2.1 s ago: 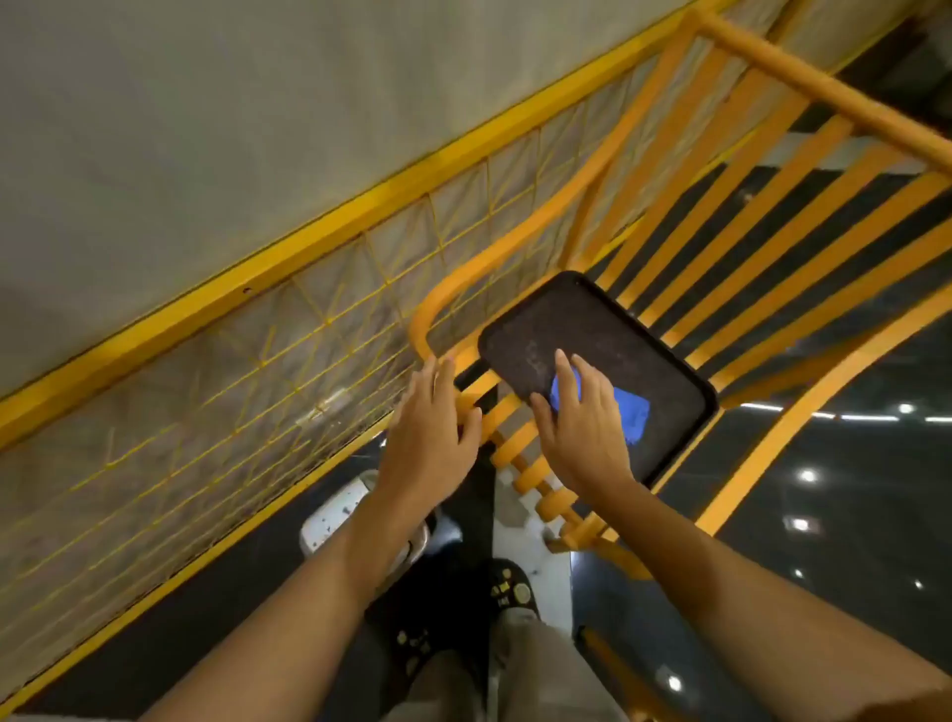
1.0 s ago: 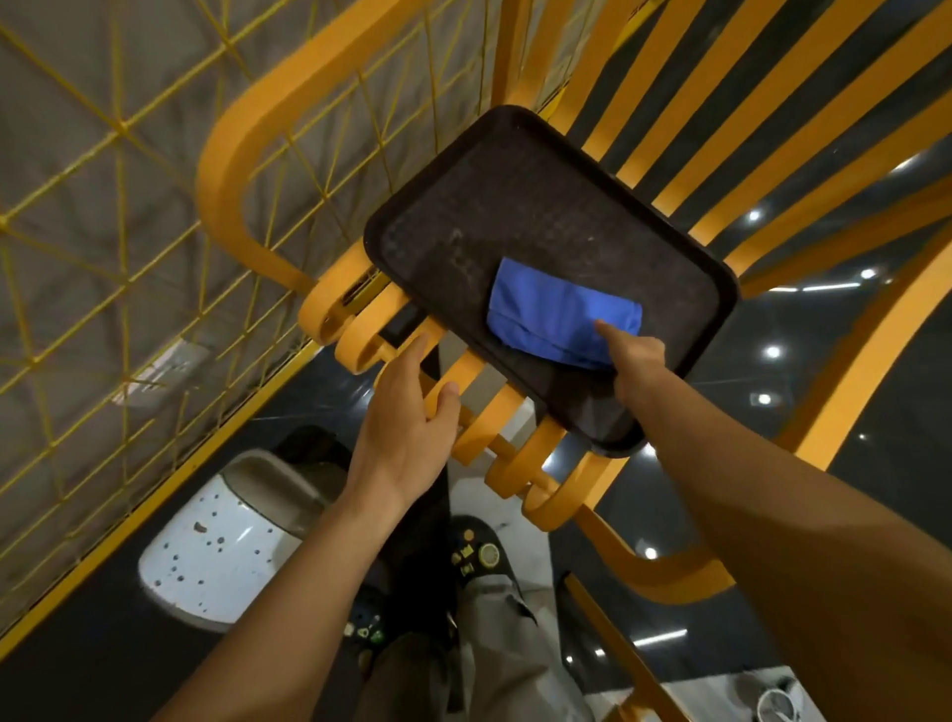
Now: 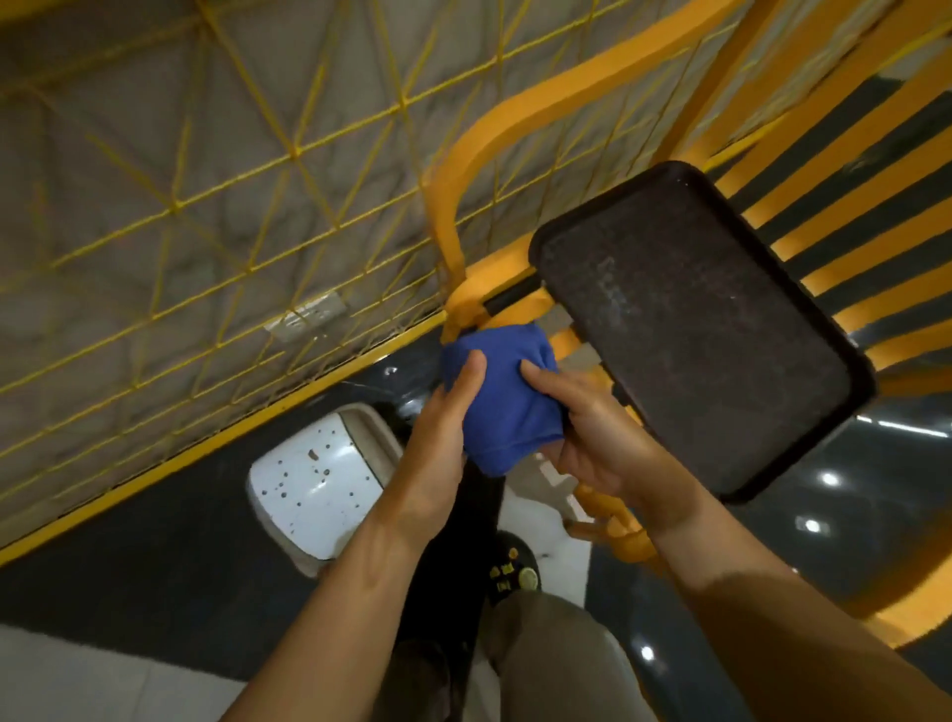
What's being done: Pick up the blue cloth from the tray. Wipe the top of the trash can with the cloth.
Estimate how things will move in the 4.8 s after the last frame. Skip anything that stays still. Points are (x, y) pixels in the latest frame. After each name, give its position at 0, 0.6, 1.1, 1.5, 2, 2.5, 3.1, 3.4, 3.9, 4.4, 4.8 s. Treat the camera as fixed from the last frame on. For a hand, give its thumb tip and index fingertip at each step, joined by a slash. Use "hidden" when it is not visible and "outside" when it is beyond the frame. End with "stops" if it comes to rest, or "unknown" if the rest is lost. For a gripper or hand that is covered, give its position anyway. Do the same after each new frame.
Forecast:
blue cloth: (503, 397) (301, 531) outside outside outside (188, 715) (255, 512) (270, 494) (273, 484) (250, 495) (261, 512)
left hand: (488, 360)/(510, 350) (290, 480)/(315, 471) (264, 656)/(280, 623) outside outside (216, 648)/(244, 629) (291, 500)/(254, 472) (292, 485)/(265, 459) (296, 473)/(266, 452) (273, 482)/(241, 468) (290, 506)/(255, 482)
right hand: (521, 363)/(482, 359) (309, 493)/(297, 491) (284, 666)/(277, 627) outside outside/(186, 679) (352, 564)/(357, 501) (348, 495)/(334, 441) stops

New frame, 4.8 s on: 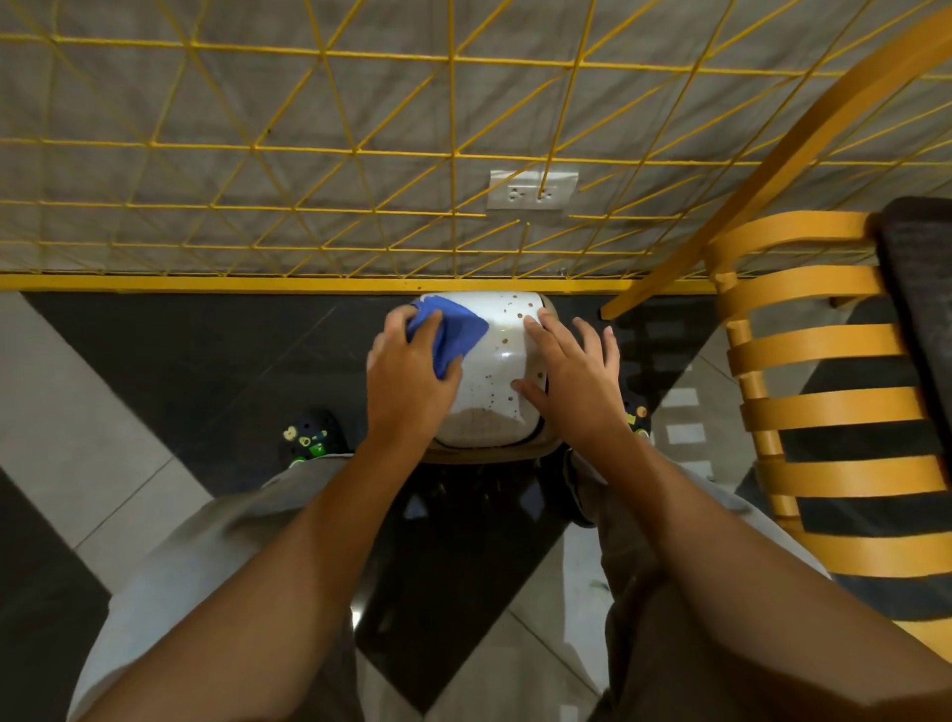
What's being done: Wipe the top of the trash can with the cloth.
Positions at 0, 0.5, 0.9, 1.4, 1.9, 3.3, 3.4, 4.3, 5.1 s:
blue cloth: (448, 330) (456, 331) (469, 324) (447, 343) (479, 408) (552, 304) (535, 312) (519, 307) (462, 290)
left hand: (455, 353)/(431, 307) (463, 354)/(440, 311) (478, 345)/(454, 301) (457, 367)/(431, 320) (488, 416)/(473, 382) (469, 344)/(462, 297) (474, 359)/(453, 294) stops
right hand: (516, 378)/(531, 312) (516, 377)/(530, 313) (516, 377)/(530, 313) (508, 382)/(528, 314) (515, 383)/(528, 315) (543, 324)/(553, 296) (536, 330)/(542, 280) (526, 333)/(518, 280) (469, 305)/(464, 299)

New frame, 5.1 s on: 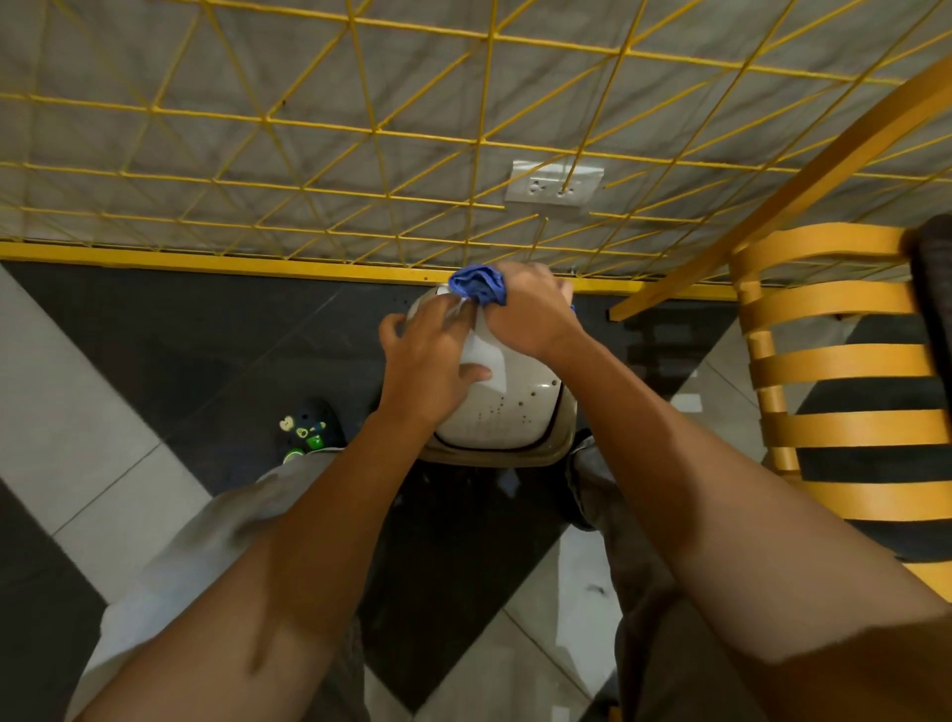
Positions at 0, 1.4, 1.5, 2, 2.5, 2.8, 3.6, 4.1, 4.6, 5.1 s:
blue cloth: (483, 286) (556, 419) (559, 413) (534, 425) (513, 425) (514, 435) (493, 460) (514, 431) (449, 405) (460, 418)
left hand: (489, 365)/(468, 293) (493, 363)/(469, 293) (492, 361)/(468, 293) (493, 362)/(468, 294) (493, 335)/(486, 281) (495, 332)/(496, 274) (494, 347)/(503, 282) stops
right hand: (490, 302)/(485, 295) (567, 458)/(547, 399) (571, 443)/(552, 387) (535, 456)/(527, 399) (518, 453)/(512, 394) (514, 459)/(513, 400) (492, 478)/(491, 429) (507, 457)/(521, 415) (453, 447)/(460, 384) (461, 447)/(450, 413)

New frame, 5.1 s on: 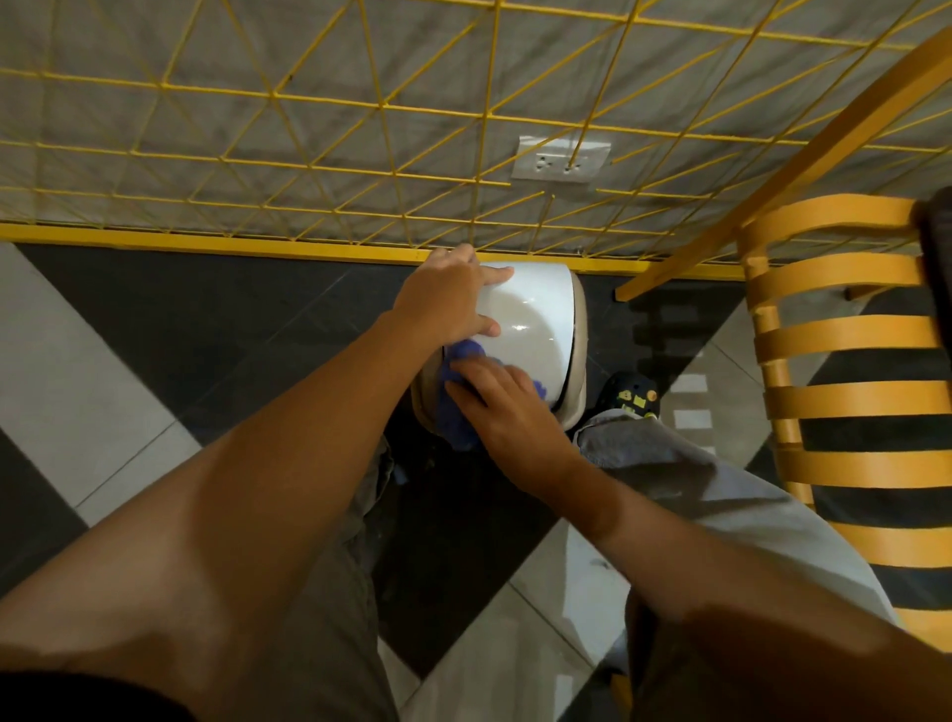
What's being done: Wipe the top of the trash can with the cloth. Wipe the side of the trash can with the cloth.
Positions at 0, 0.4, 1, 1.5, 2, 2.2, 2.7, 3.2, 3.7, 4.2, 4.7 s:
blue cloth: (467, 390) (473, 395) (477, 408) (538, 427) (479, 423) (470, 420) (578, 375) (468, 316) (384, 384) (442, 423) (422, 375)
left hand: (502, 324)/(510, 258) (501, 323)/(508, 258) (501, 323)/(508, 258) (499, 324)/(509, 259) (502, 325)/(508, 259) (502, 323)/(507, 257) (501, 291)/(489, 231) (432, 251)/(472, 267) (345, 339)/(340, 357) (443, 420)/(419, 396) (416, 371)/(401, 362)
right hand: (468, 418)/(457, 385) (482, 451)/(456, 422) (488, 444)/(458, 415) (508, 463)/(509, 430) (485, 435)/(489, 410) (472, 445)/(472, 411) (572, 370)/(578, 347) (479, 313)/(462, 301) (429, 310)/(434, 247) (433, 326)/(434, 256) (434, 330)/(432, 259)

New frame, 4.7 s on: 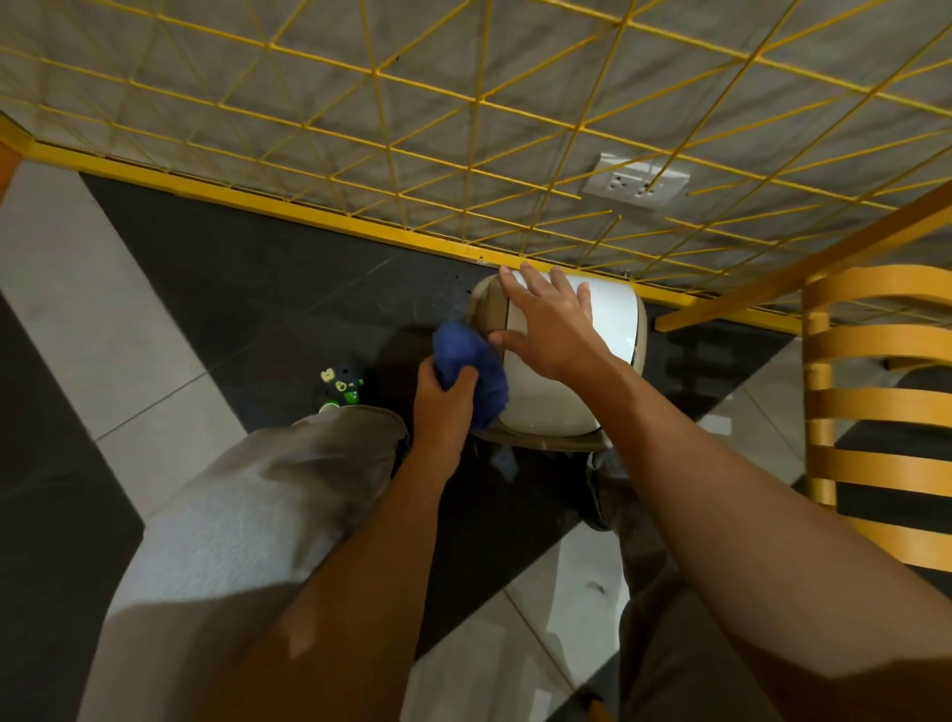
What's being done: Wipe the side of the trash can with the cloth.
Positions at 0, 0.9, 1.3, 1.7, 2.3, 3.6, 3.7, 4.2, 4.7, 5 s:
blue cloth: (470, 372) (464, 424) (454, 383) (458, 314) (465, 422) (455, 320) (457, 334) (482, 284) (470, 301) (478, 273)
left hand: (466, 367)/(451, 355) (467, 418)/(436, 409) (464, 380)/(439, 361) (468, 321)/(445, 306) (467, 415)/(454, 405) (461, 306)/(443, 299) (464, 320)/(438, 307) (489, 275)/(472, 274) (475, 291)/(469, 299) (481, 272)/(473, 278)
right hand: (492, 330)/(503, 260) (490, 331)/(516, 254) (489, 332)/(512, 257) (489, 330)/(512, 258) (488, 332)/(511, 260) (491, 363)/(511, 262) (492, 373)/(512, 263) stops

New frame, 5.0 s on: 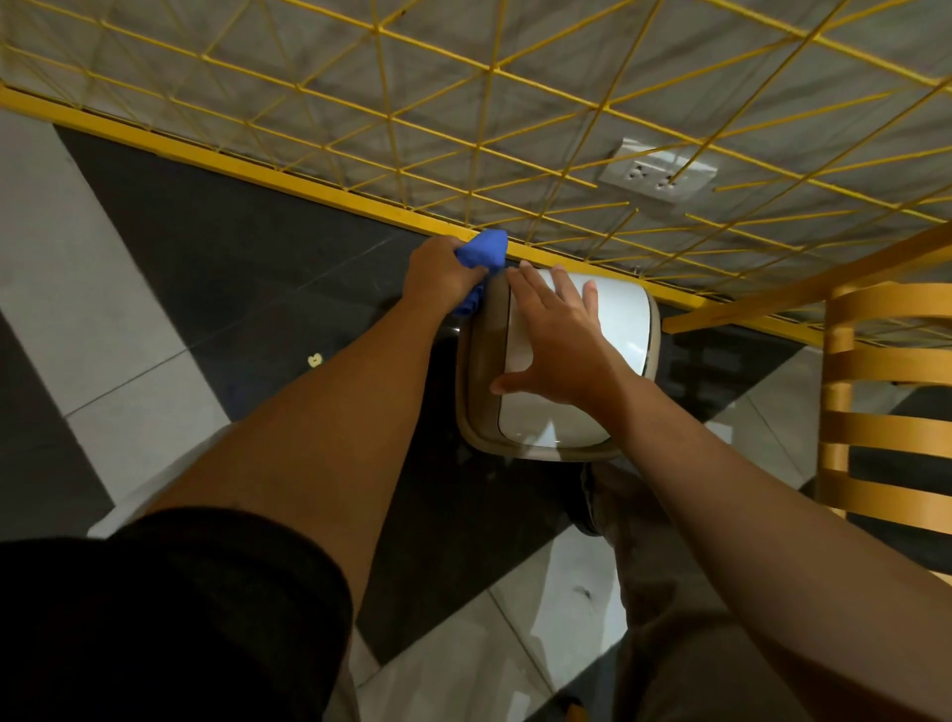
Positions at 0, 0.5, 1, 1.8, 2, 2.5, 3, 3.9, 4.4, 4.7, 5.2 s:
blue cloth: (480, 263) (453, 385) (462, 294) (511, 487) (493, 485) (512, 359) (663, 424) (607, 425) (539, 448) (571, 463) (566, 472)
left hand: (484, 263)/(475, 268) (461, 377)/(447, 374) (470, 294)/(453, 277) (510, 471)/(488, 471) (494, 467)/(473, 465) (518, 334)/(485, 328) (610, 334)/(606, 280) (579, 376)/(605, 280) stops
right hand: (489, 381)/(510, 264) (491, 385)/(512, 264) (487, 386)/(511, 263) (494, 390)/(517, 267) (492, 389)/(518, 267) (564, 297)/(560, 276) (661, 413)/(705, 389) (607, 437)/(636, 408) (541, 445)/(558, 431) (576, 471)/(592, 446) (570, 473)/(589, 447)

